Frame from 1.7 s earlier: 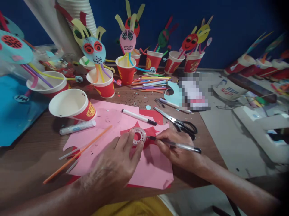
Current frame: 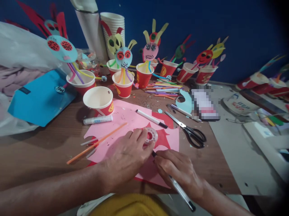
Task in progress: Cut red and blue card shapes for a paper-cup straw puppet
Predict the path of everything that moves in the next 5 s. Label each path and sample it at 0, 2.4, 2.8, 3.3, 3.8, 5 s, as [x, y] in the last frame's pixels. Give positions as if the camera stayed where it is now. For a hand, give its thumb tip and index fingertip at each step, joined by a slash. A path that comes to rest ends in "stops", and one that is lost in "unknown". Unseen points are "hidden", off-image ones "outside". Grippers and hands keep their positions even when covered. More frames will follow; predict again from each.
clear pen with black grip: [174, 182] [169, 178] [164, 175] [182, 189] [173, 167] [172, 174]
left hand: [144, 149]/[155, 139] [139, 144]/[151, 133] unknown
right hand: [160, 165]/[155, 163] [158, 161]/[155, 163] [157, 158]/[154, 162] [162, 180]/[160, 183] [159, 160]/[155, 156] [164, 162]/[160, 166]

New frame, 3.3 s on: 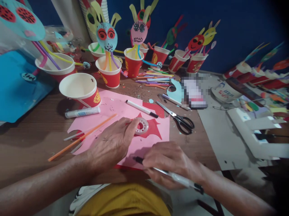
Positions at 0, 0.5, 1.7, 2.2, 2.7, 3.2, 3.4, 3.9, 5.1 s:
clear pen with black grip: [169, 174] [162, 154] [162, 161] [170, 155] [176, 138] [176, 129] [175, 127] [183, 120] [166, 117]
left hand: [128, 135]/[141, 125] [126, 136]/[139, 122] [128, 137]/[139, 134] [129, 136]/[139, 134] [131, 135]/[142, 132] [131, 135]/[141, 132] [130, 135]/[140, 132] [131, 137]/[142, 132] [139, 150]/[143, 133]
right hand: [151, 168]/[149, 171] [149, 149]/[145, 146] [153, 151]/[150, 154] [156, 148]/[153, 147] [160, 139]/[159, 137] [162, 129]/[160, 129] [163, 127]/[160, 127] [169, 121]/[168, 121] [154, 117]/[152, 116]

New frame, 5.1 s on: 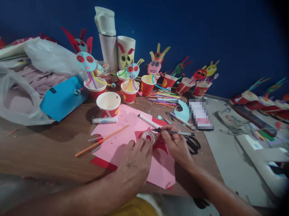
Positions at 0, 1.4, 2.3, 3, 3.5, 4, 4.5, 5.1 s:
clear pen with black grip: [174, 133] [139, 131] [139, 119] [147, 115] [160, 117] [172, 125] [173, 134] [189, 124]
small clear tape roll: [148, 138] hidden [146, 139] [147, 138] [148, 137] [154, 137] [158, 138] [156, 139]
left hand: [147, 160]/[152, 144] [159, 164]/[157, 151] [159, 162]/[157, 149] [160, 163]/[157, 148] [158, 165]/[157, 147] [156, 162]/[163, 147] [157, 163]/[166, 147] [154, 161]/[165, 148]
right hand: [163, 131]/[161, 130] [138, 138]/[142, 141] [137, 127]/[143, 132] [144, 120]/[147, 125] [154, 120]/[155, 125] [166, 128]/[164, 131] [169, 138]/[166, 137] [183, 123]/[180, 125]

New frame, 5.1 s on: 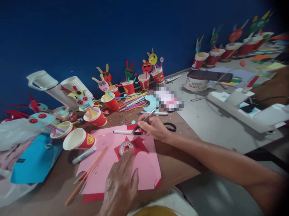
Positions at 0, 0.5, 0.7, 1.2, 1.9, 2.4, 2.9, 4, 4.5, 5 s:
clear pen with black grip: [145, 120] [146, 122] [145, 123] [144, 125] [147, 124] [144, 128] [142, 129] [147, 106] [139, 107] [127, 131]
small clear tape roll: [126, 149] [126, 149] [126, 149] [124, 149] [105, 137] [112, 124] [117, 121] hidden [115, 122] [115, 122]
clear pen cap with black clip: hidden hidden hidden hidden hidden hidden hidden [140, 115] [129, 123] [116, 131]
left hand: [133, 170]/[135, 153] [125, 152]/[126, 142] [127, 153]/[127, 140] [126, 152]/[124, 138] [106, 141]/[104, 124] [113, 127]/[113, 112] [117, 121]/[120, 114] [126, 124]/[133, 124] [141, 116]/[141, 116] [106, 135]/[113, 131]
right hand: [139, 123]/[138, 126] [139, 125]/[135, 124] [138, 126]/[134, 125] [138, 128]/[133, 127] [139, 124]/[134, 119] [138, 126]/[133, 120] [139, 129]/[133, 122] [146, 112]/[142, 110] [143, 119]/[136, 112] [134, 132]/[128, 130]

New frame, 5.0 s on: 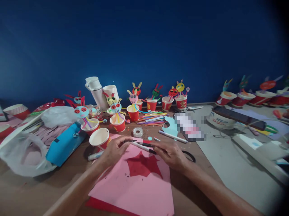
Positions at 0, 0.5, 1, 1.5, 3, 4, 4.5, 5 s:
clear pen with black grip: [148, 145] [151, 149] [154, 152] [157, 138] [166, 139] stops
red card scrap with scalloped edges: [143, 166] [143, 166] [143, 166] [143, 166] [131, 139] [130, 140] [140, 151] [135, 150]
black-handled scissors: [185, 154] [185, 154] [185, 154] [185, 154] [173, 152] [142, 140] [141, 140] [139, 145]
clear pen cap with black clip: [133, 141] [139, 147] [142, 151] [145, 133] hidden hidden hidden hidden
left hand: [130, 142]/[134, 140] [131, 148]/[137, 147] [138, 150]/[144, 151] [133, 140]/[135, 137] [125, 141]/[127, 137] [121, 144]/[123, 142] [133, 152]/[135, 150] unknown
right hand: [156, 149]/[150, 144] [155, 150]/[152, 149] [153, 153]/[152, 155] [157, 141]/[156, 139] [187, 162]/[178, 152] [146, 150]/[146, 143] [140, 152]/[143, 140] [139, 157]/[140, 145]

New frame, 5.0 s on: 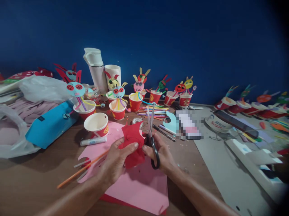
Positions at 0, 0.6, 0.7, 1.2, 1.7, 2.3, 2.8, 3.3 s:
red card scrap with scalloped edges: [132, 140] [122, 138] stops
black-handled scissors: [151, 138] [136, 155] [135, 154] stops
right hand: [142, 150]/[143, 137] [138, 169]/[135, 153] [137, 169]/[133, 154] [136, 169]/[134, 159] [136, 168]/[134, 161] [136, 169]/[134, 159] [136, 168]/[135, 160] [136, 169]/[135, 162]

